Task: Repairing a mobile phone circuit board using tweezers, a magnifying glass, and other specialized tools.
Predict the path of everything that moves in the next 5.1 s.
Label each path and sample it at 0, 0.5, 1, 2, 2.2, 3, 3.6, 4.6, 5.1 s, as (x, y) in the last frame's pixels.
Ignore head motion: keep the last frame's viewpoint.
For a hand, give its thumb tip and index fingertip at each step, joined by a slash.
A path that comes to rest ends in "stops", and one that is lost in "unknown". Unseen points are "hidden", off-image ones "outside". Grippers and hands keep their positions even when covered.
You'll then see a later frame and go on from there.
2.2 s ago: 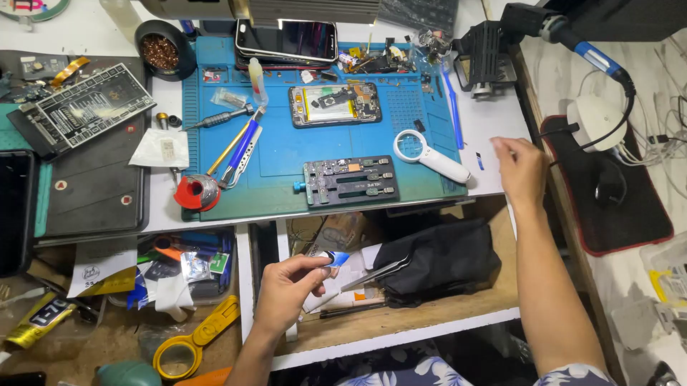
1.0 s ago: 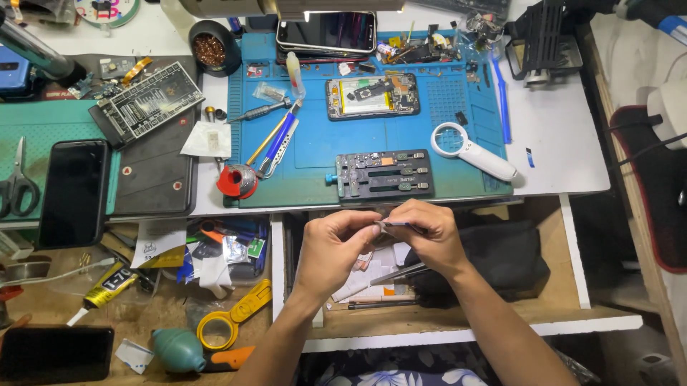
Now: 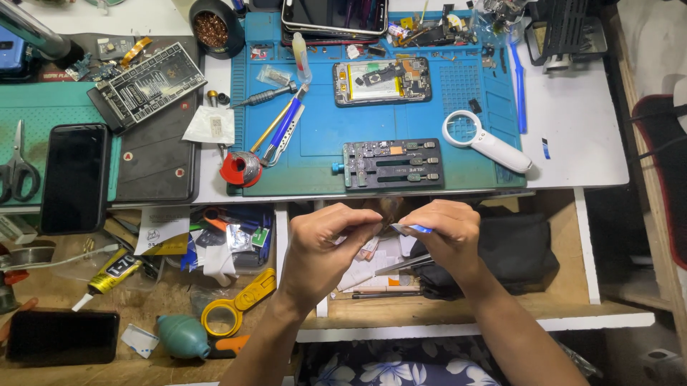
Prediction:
small blue and white razor blade pack: (413, 228) (403, 218) (406, 222) (403, 222) (400, 219) (402, 225) (404, 230) (404, 229) (409, 221)
left hand: (377, 225)/(384, 221) (385, 218)/(393, 215) (375, 216)/(403, 202) (366, 225)/(418, 183) (382, 223)/(390, 176) (366, 232)/(423, 177) (366, 230)/(430, 175) (388, 243)/(387, 164) (395, 223)/(403, 221)
right hand: (400, 225)/(397, 227) (409, 215)/(389, 207) (394, 222)/(390, 215) (396, 227)/(397, 218) (391, 220)/(396, 220) (401, 230)/(392, 220) (402, 234)/(396, 226) (391, 231)/(394, 227) (394, 221)/(392, 220)

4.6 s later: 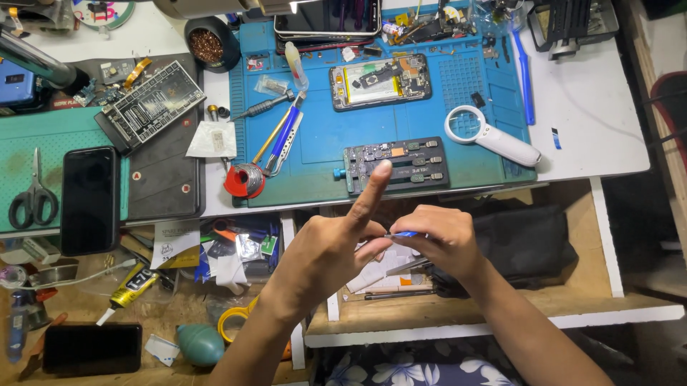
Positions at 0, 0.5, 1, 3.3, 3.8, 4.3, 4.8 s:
small blue and white razor blade pack: (404, 235) (409, 226) (410, 212) (556, 249) (499, 269) (437, 256) (473, 226)
left hand: (389, 249)/(379, 173) (394, 230)/(401, 227) (388, 217)/(395, 214) (417, 266)/(422, 260) (456, 270)/(458, 253) (415, 254)/(420, 253) (424, 239)/(422, 248)
right hand: (392, 237)/(395, 233) (394, 227)/(392, 226) (394, 219)/(395, 213) (554, 250)/(553, 239) (501, 272)/(498, 263) (449, 246)/(449, 245) (478, 217)/(483, 232)

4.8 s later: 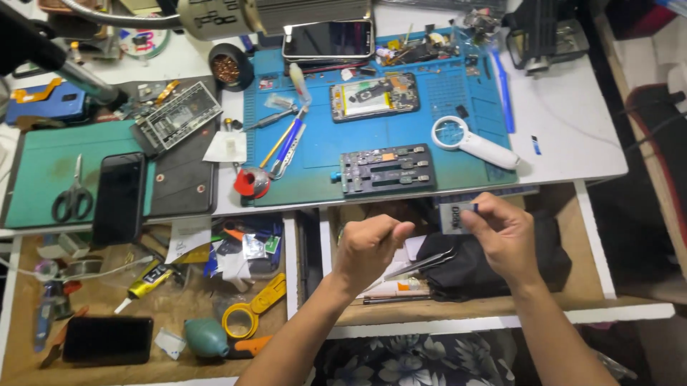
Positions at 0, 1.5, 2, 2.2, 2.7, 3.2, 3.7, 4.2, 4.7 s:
small blue and white razor blade pack: (456, 218) (425, 237) (425, 237) (425, 237) (425, 237) (425, 237) (415, 218) (431, 207) (430, 211)
white handheld magnifying glass: (474, 145) (509, 136) (562, 123) (558, 118) stops
tiny blue and black strip: (536, 145) (536, 145) (536, 145) (536, 145) (526, 154) (519, 162) stops
left hand: (409, 226)/(409, 236) (416, 225)/(418, 230) (415, 225)/(418, 231) (413, 225)/(417, 230) (417, 226)/(420, 232) (416, 226)/(419, 232) (399, 211)/(407, 212) (392, 200)/(400, 213) (418, 202)/(421, 204)
right hand: (462, 212)/(468, 225) (514, 157)/(528, 130) (558, 141)/(579, 127) (553, 137)/(577, 123) (531, 174)/(530, 161) (533, 168)/(543, 172) (419, 213)/(416, 215) (438, 198)/(435, 207) (434, 204)/(431, 205)

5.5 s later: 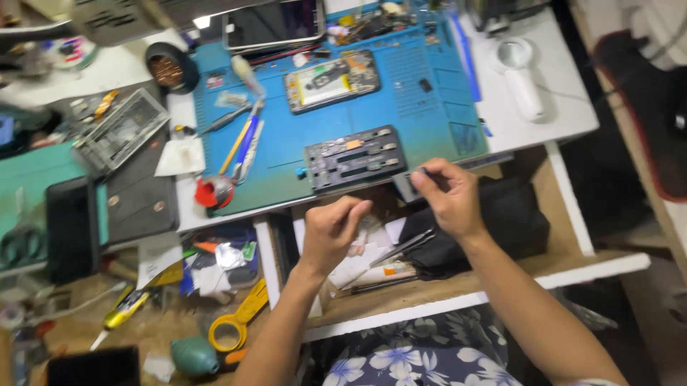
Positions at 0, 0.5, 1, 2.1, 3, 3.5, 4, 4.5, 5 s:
small blue and white razor blade pack: (410, 186) (411, 213) (410, 231) (367, 221) (211, 253) (202, 252) hidden hidden hidden
right hand: (414, 174)/(416, 178) (398, 215)/(388, 212) (395, 218)/(389, 218) (377, 212)/(374, 213) (386, 213)/(373, 196) (383, 210)/(371, 205) (382, 209)/(371, 207) (380, 208)/(368, 207) (383, 203)/(372, 204)

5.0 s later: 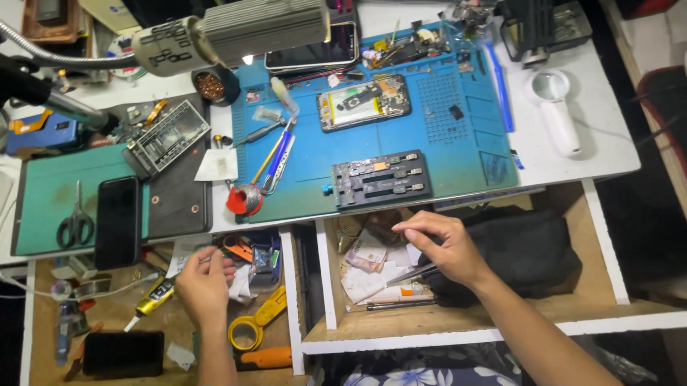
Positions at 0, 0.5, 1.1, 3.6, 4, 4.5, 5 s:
yellow and black glue tube: (157, 297) (157, 297) (157, 297) (149, 272) (138, 269) stops
clear plastic tub of small packets: (253, 263) (253, 263) (253, 263) (253, 263) (253, 263) (233, 263) (237, 259)
left hand: (217, 255)/(215, 252) (285, 230)/(279, 196) (354, 214)/(330, 136) (163, 289)/(139, 273) (166, 298)/(150, 272) (206, 285)/(195, 255) (214, 324)/(212, 325)
right hand: (405, 230)/(394, 230) (436, 164)/(451, 116) (399, 205)/(422, 130) (479, 153)/(473, 172) (483, 154)/(468, 173) unknown

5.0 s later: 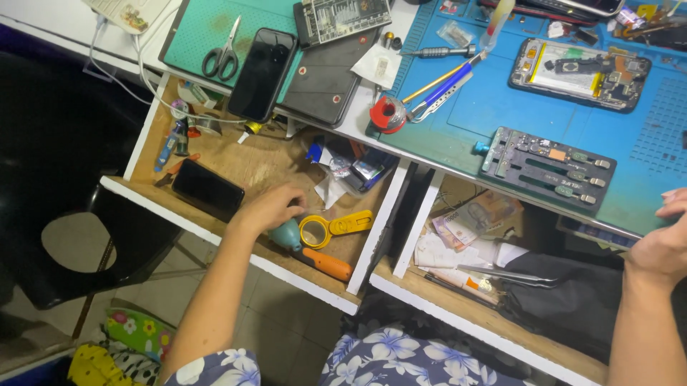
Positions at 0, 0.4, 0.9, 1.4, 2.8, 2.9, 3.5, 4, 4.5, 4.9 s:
white handheld magnifying glass: outside outside outside outside outside outside (452, 98) (462, 138) (469, 147) (551, 165)
dark circuit board holder with phone board: (549, 169) (549, 169) (549, 169) (549, 169) (549, 169) (549, 169) (549, 169) (554, 164) (558, 166) (583, 166)
clear plastic tub of small packets: (349, 167) (349, 167) (358, 164) (383, 159) stops
small clear plastic wrapper: (309, 203) (333, 167) hidden hidden hidden hidden hidden hidden hidden hidden
left hand: (302, 212)/(299, 212) (307, 169)/(311, 158) (349, 185)/(365, 168) (335, 200)/(328, 179) (457, 159)/(466, 140) (526, 206)/(527, 162) (448, 115)/(458, 99) (477, 158)/(470, 139) (483, 168)/(477, 148) (533, 198)/(523, 169)

